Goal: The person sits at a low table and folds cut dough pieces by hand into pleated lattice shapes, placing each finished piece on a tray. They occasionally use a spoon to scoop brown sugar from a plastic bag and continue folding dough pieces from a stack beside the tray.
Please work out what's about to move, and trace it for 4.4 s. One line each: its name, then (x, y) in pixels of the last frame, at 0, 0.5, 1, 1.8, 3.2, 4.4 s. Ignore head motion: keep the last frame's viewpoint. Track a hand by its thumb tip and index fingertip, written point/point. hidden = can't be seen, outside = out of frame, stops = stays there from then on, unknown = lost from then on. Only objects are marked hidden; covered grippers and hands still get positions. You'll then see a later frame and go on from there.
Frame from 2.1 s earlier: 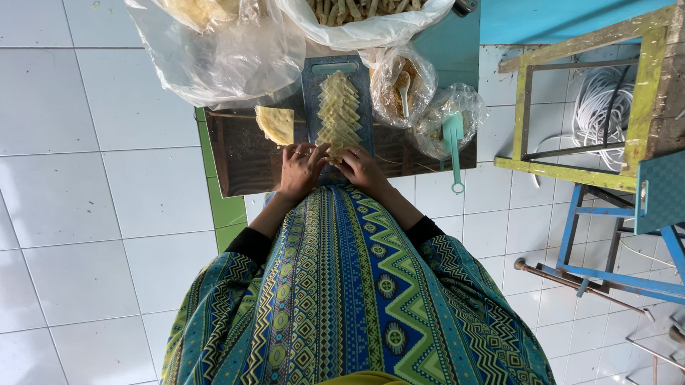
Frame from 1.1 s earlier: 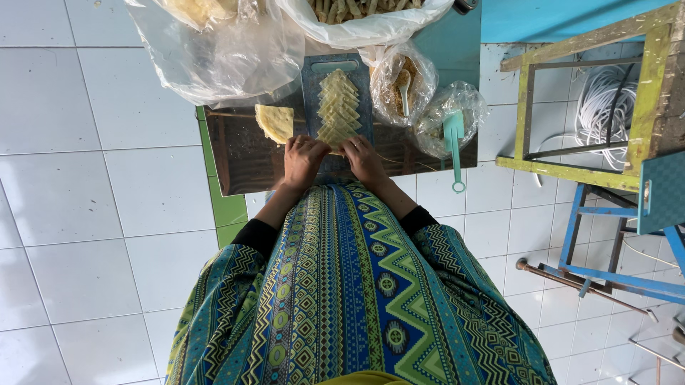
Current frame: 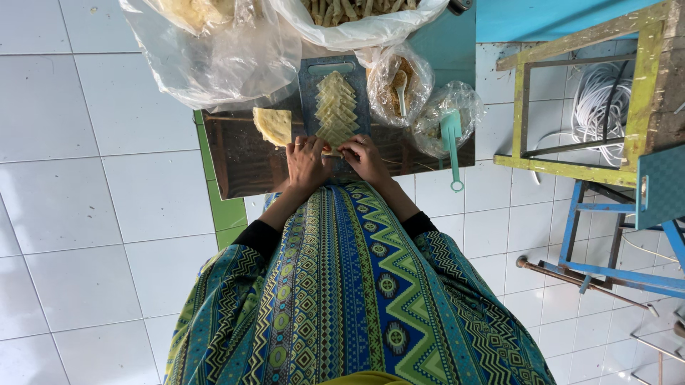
thin dough wrapper (first roll): (333, 153) (334, 152) (332, 152) (329, 153) (335, 156) (347, 164)
left hand: (327, 157)/(326, 146) (335, 155)/(324, 150) (333, 154)/(322, 149) (326, 160)/(315, 147) (321, 157)/(318, 146) (342, 166)/(341, 161)
right hand: (342, 152)/(339, 146) (341, 150)/(338, 144) (338, 150)/(336, 146) (341, 155)/(344, 146) (350, 159)/(349, 153) (356, 168)/(356, 160)

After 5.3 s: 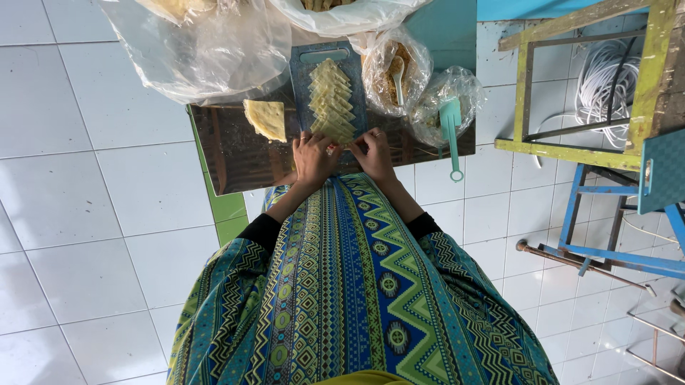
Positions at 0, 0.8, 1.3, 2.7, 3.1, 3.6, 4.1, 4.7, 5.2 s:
white plastic spoon: (397, 77) (397, 77) (397, 77) (397, 77) (397, 73) (398, 77) (409, 84) (344, 140) (340, 135)
left hand: (340, 148)/(334, 146) (339, 138)/(332, 133) (340, 148)/(331, 133) (318, 141)/(310, 136) (321, 142)/(315, 141) (324, 142)/(318, 139) (328, 147)/(317, 133) (329, 148)/(317, 129) (329, 143)/(314, 125)
right hand: (349, 146)/(357, 145) (351, 135)/(360, 127) (348, 136)/(350, 132) (387, 105)/(388, 102) (390, 82)/(405, 73) (402, 89)/(405, 80) (420, 95)/(419, 89) (359, 141)/(356, 135) (358, 141)/(354, 134)

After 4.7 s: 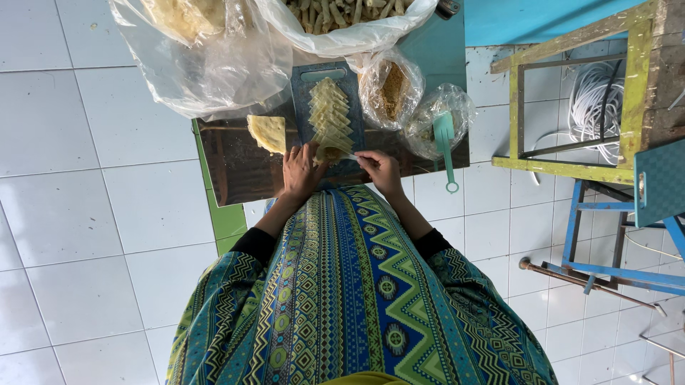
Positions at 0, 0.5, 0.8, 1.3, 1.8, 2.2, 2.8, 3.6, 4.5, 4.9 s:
white plastic spoon: (344, 156) (340, 151) (340, 149) (405, 101) (396, 97) stops
thin dough wrapper (second roll): (331, 153) (330, 152) (329, 150) (330, 152) (325, 158) (323, 156) (321, 162) (321, 158) (323, 165) (321, 164)
left hand: (329, 164)/(317, 146) (329, 160)/(314, 143) (326, 161)/(314, 144) (318, 160)/(311, 145) (311, 164)/(305, 150) (318, 170)/(307, 152) (315, 174)/(316, 165) (313, 166)/(313, 161) (317, 168)/(317, 166) (318, 166)/(310, 166)
right hand: (358, 158)/(356, 152) (357, 157)/(353, 150) (359, 155)/(356, 148) (419, 106)/(417, 101) (341, 153)/(343, 149) (335, 162)/(339, 157) (331, 164)/(331, 159) (322, 160)/(322, 152) (327, 169)/(326, 162) (324, 162)/(329, 155)

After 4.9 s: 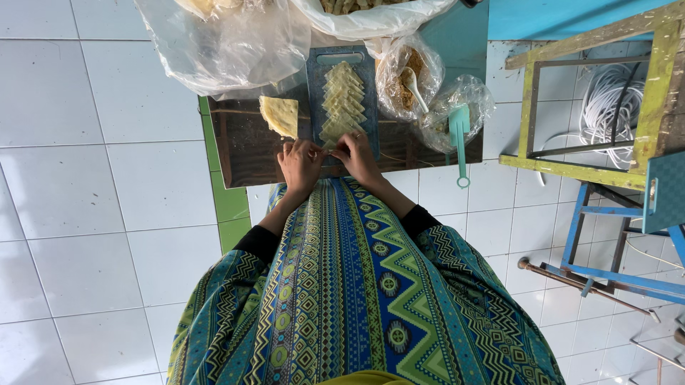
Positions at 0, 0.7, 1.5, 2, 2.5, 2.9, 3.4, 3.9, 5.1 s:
thin dough wrapper (second roll): (329, 152) (330, 133) (375, 98) hidden hidden hidden hidden hidden hidden
thin dough wrapper (third roll): hidden hidden (347, 138) (347, 138) (335, 143) stops
left hand: (326, 153)/(317, 153) (324, 118)/(322, 104) (333, 135)/(328, 130) (332, 134)/(326, 128) (320, 137)/(315, 130) (322, 139)/(318, 131) (322, 143)/(336, 132) (319, 141)/(315, 128) (319, 141)/(314, 127)
right hand: (331, 150)/(337, 143) (339, 141)/(332, 118) (384, 97)/(385, 96) (362, 130)/(364, 125) (364, 127)/(367, 122) (376, 126)/(376, 123) (368, 131)/(363, 124) (383, 118)/(386, 104) (421, 99)/(421, 92)

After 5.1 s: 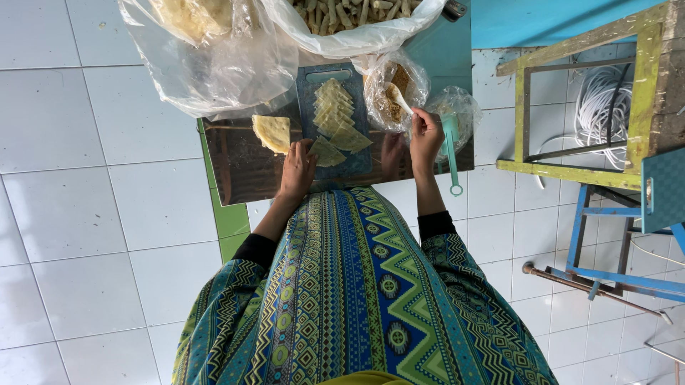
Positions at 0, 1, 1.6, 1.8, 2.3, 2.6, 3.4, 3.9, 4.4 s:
white plastic spoon: (399, 99) (342, 150) (335, 157) (335, 155) (336, 153) (355, 135) (367, 140) stops
left hand: (315, 155)/(310, 142) (317, 160)/(312, 141) (326, 161)/(311, 139) (322, 161)/(311, 138) (322, 160)/(311, 141) (320, 160)/(310, 141) (316, 162)/(307, 148) (321, 172)/(316, 159) (318, 167)/(320, 162)
right hand: (413, 109)/(413, 103) (363, 153)/(358, 147) (358, 164)/(355, 158) (358, 165)/(355, 159) (359, 164)/(355, 158) (373, 147)/(372, 139) (345, 159)/(350, 152) (342, 160)/(348, 153) (334, 163)/(328, 153)

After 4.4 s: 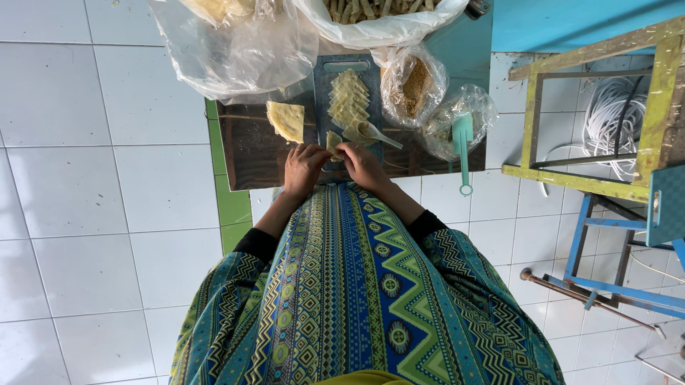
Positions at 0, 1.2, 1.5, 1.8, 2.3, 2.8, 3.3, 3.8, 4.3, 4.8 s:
white plastic spoon: (376, 134) (376, 134) (376, 134) (376, 134) (376, 134) (376, 134) (376, 134) (377, 132) (425, 89) (421, 92)
thin dough wrapper (third roll): (335, 148) (333, 141) (333, 141) (333, 143) (333, 141) (334, 133) outside hidden hidden hidden
left hand: (325, 159)/(328, 155) (329, 148)/(325, 146) (330, 146)/(326, 145) (328, 148)/(327, 146) (328, 141)/(327, 130) (323, 116)/(319, 98) (353, 130)/(342, 122) stops
right hand: (342, 157)/(337, 147) (334, 144)/(339, 140) (336, 145)/(337, 139) (337, 146)/(337, 139) (343, 149)/(334, 137) (339, 135)/(328, 117) (415, 38)/(418, 34) (378, 131)/(385, 129) (430, 92)/(434, 85) (427, 94)/(429, 88)

